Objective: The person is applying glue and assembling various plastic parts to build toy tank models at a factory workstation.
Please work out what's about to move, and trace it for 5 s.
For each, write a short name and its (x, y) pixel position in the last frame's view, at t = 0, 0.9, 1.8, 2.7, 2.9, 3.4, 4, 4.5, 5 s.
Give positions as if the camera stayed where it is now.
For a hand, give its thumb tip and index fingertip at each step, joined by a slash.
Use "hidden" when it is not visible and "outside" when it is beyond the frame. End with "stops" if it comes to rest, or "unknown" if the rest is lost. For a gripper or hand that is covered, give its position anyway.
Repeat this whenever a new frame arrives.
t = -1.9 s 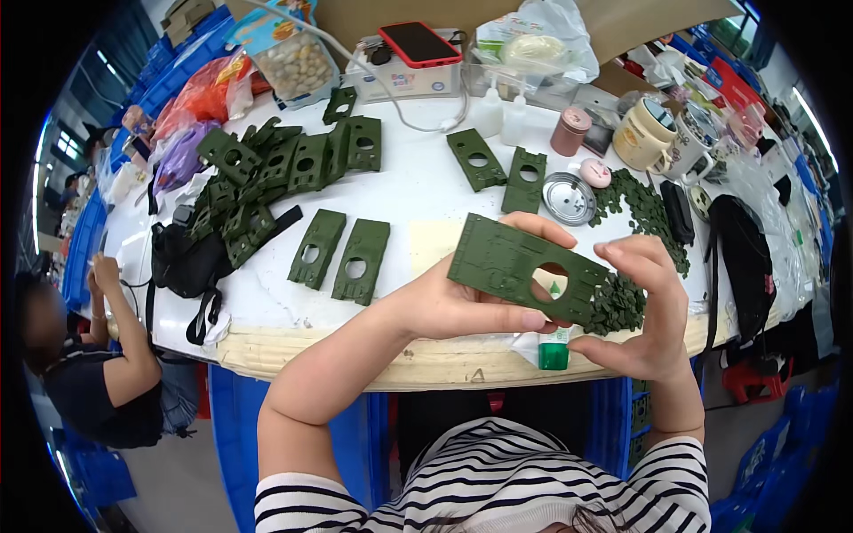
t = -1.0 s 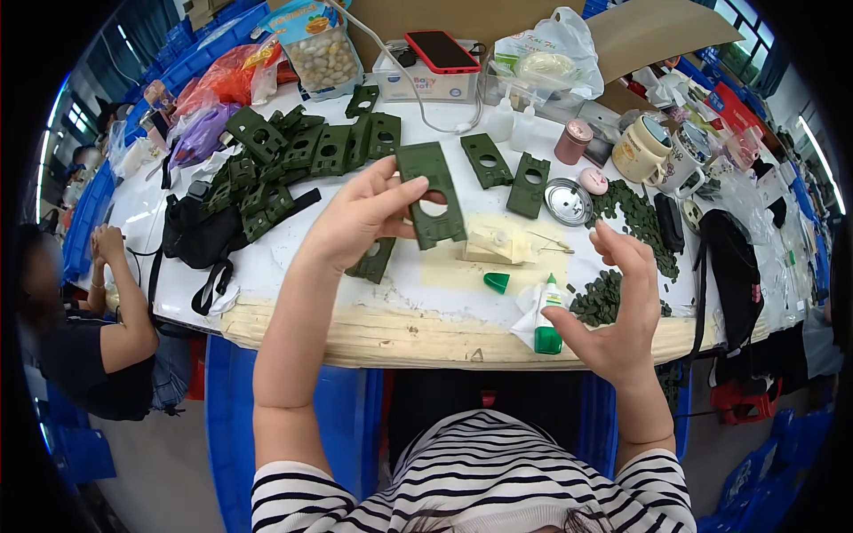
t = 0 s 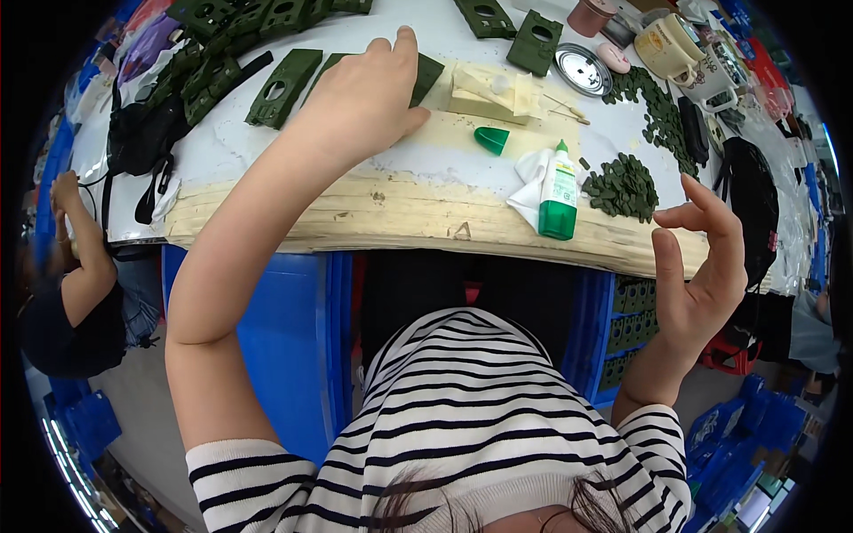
green plastic tank hull: (424, 76) (387, 71) stops
green plastic tank hull: (485, 13) (482, 20) (460, 4) (552, 24) (548, 32) (548, 40) (555, 58) (555, 56) (540, 32)
left hand: (417, 109)/(403, 33) outside (457, 7)/outside (554, 34)/(536, 0) (551, 51)/(532, 11) (553, 63)/(539, 16) (560, 82)/(548, 26) (563, 80)/(549, 22) (541, 43)/outside
right hand: (654, 223)/(688, 180) (501, 506)/(487, 484) (420, 460)/(489, 428) (486, 314)/(495, 254) (606, 78)/(642, 82) (707, 55)/(719, 131) (748, 157)/(739, 196) (732, 137)/(725, 135) (668, 102)/(675, 104)

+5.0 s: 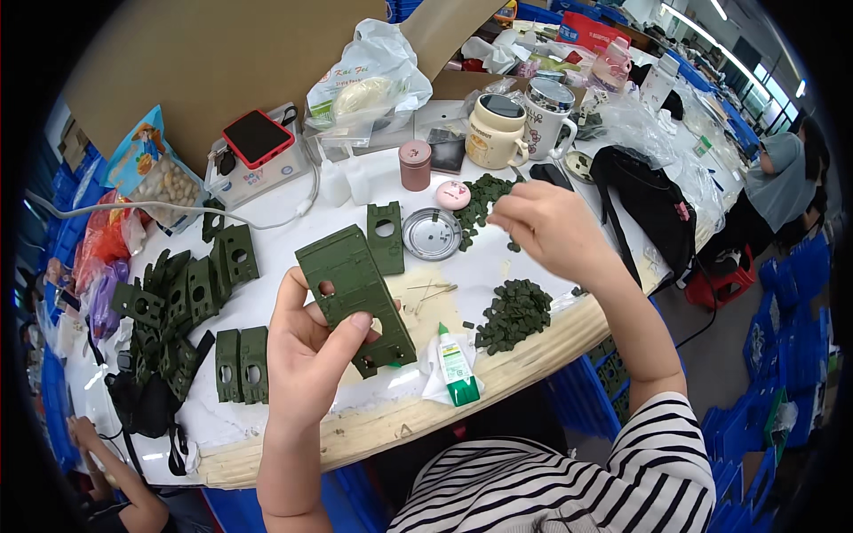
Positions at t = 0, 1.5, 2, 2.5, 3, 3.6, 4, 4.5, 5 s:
green plastic tank hull: (356, 300) (351, 281) (408, 316) (413, 321) (419, 326) (420, 327) (423, 327) (395, 304) (375, 282)
small green hatch piece: hidden (410, 255) (407, 279) (405, 297) (406, 299) (406, 301) (409, 298) hidden hidden
left hand: (359, 313)/(339, 259) (343, 278)/(347, 249) (405, 318)/(405, 277) (413, 324)/(411, 276) (420, 328)/(420, 284) (420, 333)/(421, 284) (421, 331)/(423, 285) (391, 303)/(388, 261) (370, 287)/(362, 252)
right hand: (501, 224)/(508, 218) (419, 263)/(402, 246) (422, 278)/(411, 267) (424, 300)/(427, 287) (424, 304)/(427, 292) (422, 300)/(432, 288) (423, 297)/(431, 285) (478, 322)/(482, 315) (471, 284)/(466, 276)

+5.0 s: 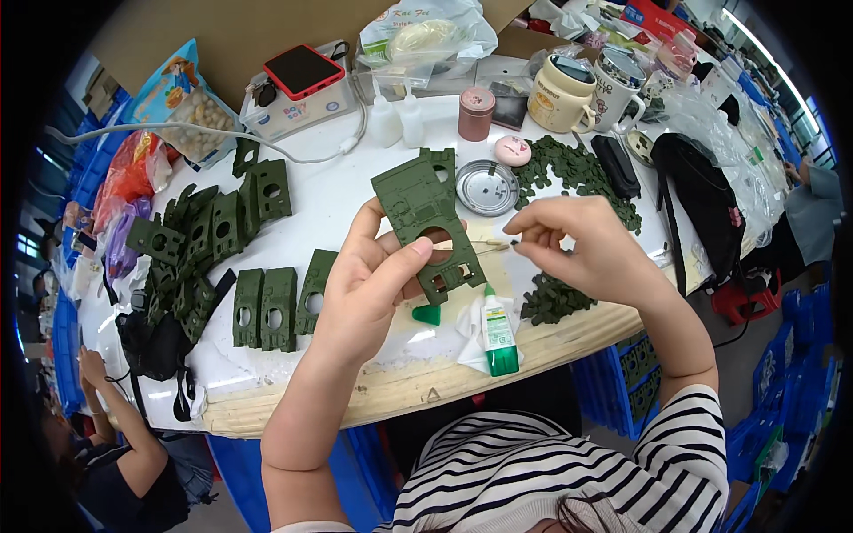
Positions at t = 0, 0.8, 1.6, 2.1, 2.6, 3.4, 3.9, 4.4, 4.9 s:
green plastic tank hull: (428, 229) (422, 218) (419, 205) (416, 211) (486, 270) (478, 265) (480, 267) (486, 275) (493, 278)
small green hatch piece: (514, 243) (492, 200) (464, 227) (472, 250) (481, 275) (461, 273) (462, 273) hidden hidden
left hand: (423, 234)/(415, 194) (413, 228)/(408, 183) (425, 247)/(375, 184) (400, 237)/(377, 170) (486, 292)/(466, 211) (486, 298)/(464, 211) stops
right hand: (530, 246)/(525, 237) (501, 207)/(496, 201) (479, 233)/(469, 223) (550, 169)/(543, 158) (499, 270)/(503, 258) (483, 277)/(492, 265) (483, 280)/(492, 267) (549, 341)/(556, 336) outside

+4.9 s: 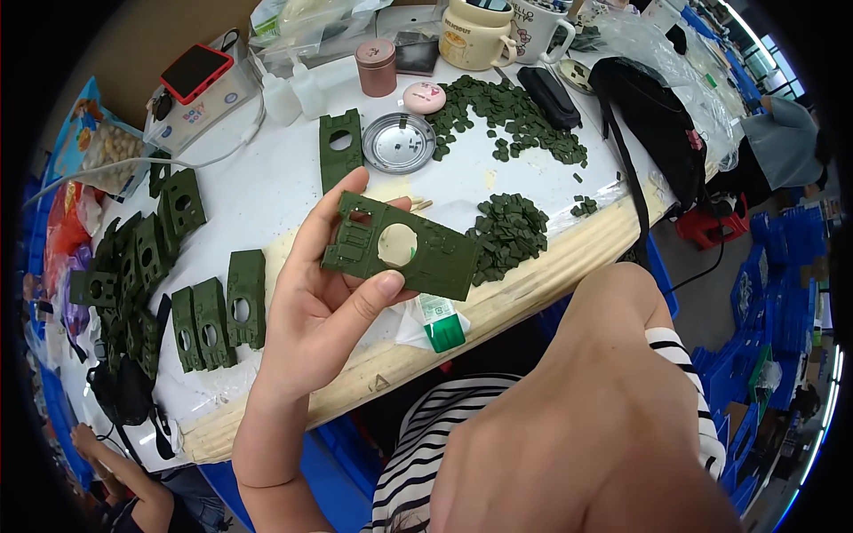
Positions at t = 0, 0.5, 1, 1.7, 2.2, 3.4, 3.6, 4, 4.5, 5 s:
green plastic tank hull: (403, 247) (399, 248) (400, 245) (394, 243) (355, 246) (331, 234) (324, 238) (269, 182) (284, 198) (295, 207)
small green hatch piece: hidden hidden hidden hidden hidden (375, 187) (371, 195) (351, 171) (361, 171) (364, 198)
left hand: (401, 273)/(358, 175) (396, 275)/(355, 175) (394, 270)/(357, 172) (388, 261)/(343, 171) (289, 214)/(346, 173) (301, 208)/(317, 169) (268, 200)/(317, 174) (296, 228)/(252, 154) (298, 213)/(280, 148) (314, 225)/(297, 154)
right hand: outside outside outside (578, 181)/(583, 179) (479, 123)/(468, 118) (391, 189)/(383, 178) (392, 195)/(382, 186) (368, 171)/(359, 159) (381, 171)/(369, 159) (383, 195)/(384, 181)

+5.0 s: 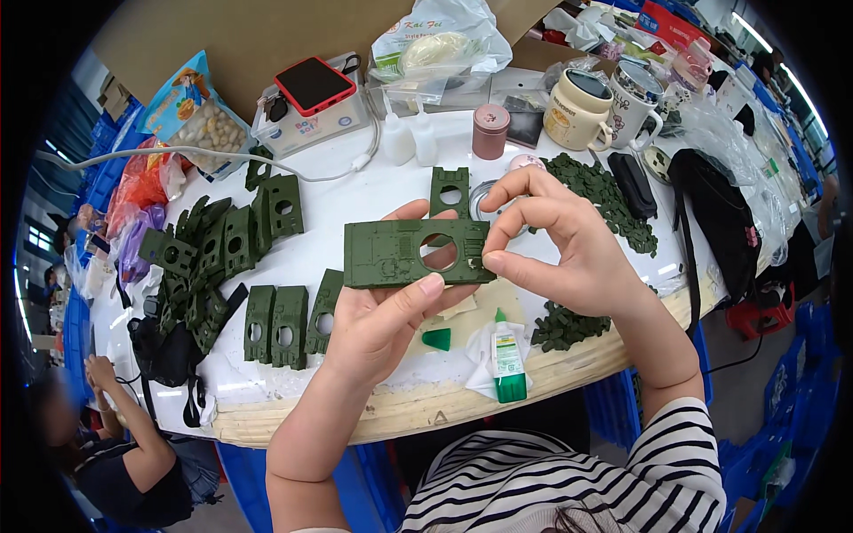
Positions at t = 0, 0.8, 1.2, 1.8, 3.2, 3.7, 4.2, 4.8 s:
green plastic tank hull: (418, 253) (423, 257) (424, 257) (416, 253) (403, 252) (399, 258) (396, 261) (397, 284)
left hand: (437, 275)/(423, 204) (440, 287)/(432, 208) (446, 287)/(433, 210) (434, 280)/(428, 204) (422, 285)/(409, 192) (418, 294)/(407, 194) (406, 297)/(406, 192) (383, 319)/(428, 241)
right hand: (498, 264)/(500, 251) (497, 278)/(503, 270) (498, 279)/(509, 270) (500, 276)/(494, 263) (485, 296)/(485, 265) (488, 297)/(480, 276) (490, 338)/(483, 285) (469, 336)/(459, 312)

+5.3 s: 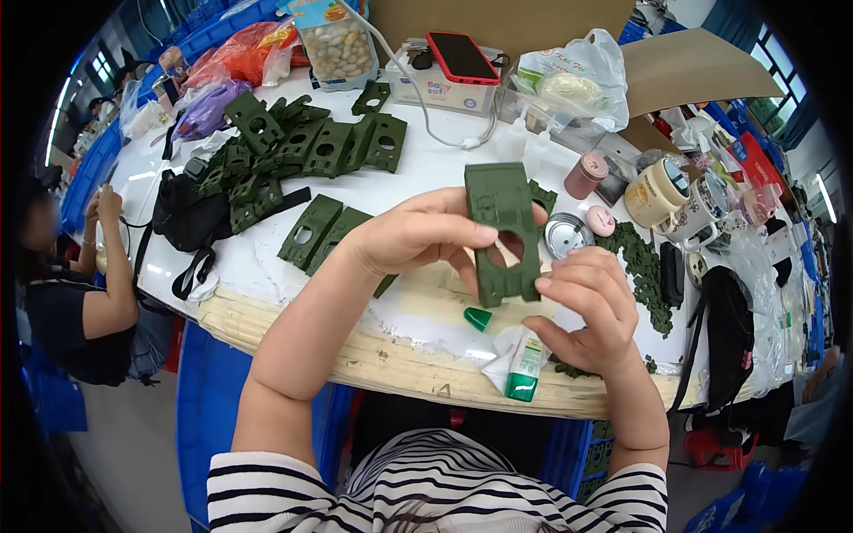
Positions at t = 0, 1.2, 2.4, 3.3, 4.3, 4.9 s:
green plastic tank hull: (384, 285) (384, 285) (384, 285) (235, 412) (310, 406) (310, 406)
green plastic tank hull: (503, 233) (249, 264) (255, 260) (255, 260) (255, 260) (222, 316)
green plastic tank hull: (309, 231) (309, 231) (309, 231) (189, 384) (268, 398) (268, 398)
green plastic tank hull: (339, 239) (339, 239) (339, 239) (210, 392) (287, 401) (287, 401)
left hand: (494, 236)/(534, 215) (242, 266)/(238, 248) (370, 248)/(325, 235) (221, 417)/(205, 414) (267, 358)/(258, 360) (232, 333)/(213, 339)
right hand: (527, 314)/(545, 285) (548, 276)/(556, 257) (544, 284)/(555, 263) (561, 267)/(564, 249) stops

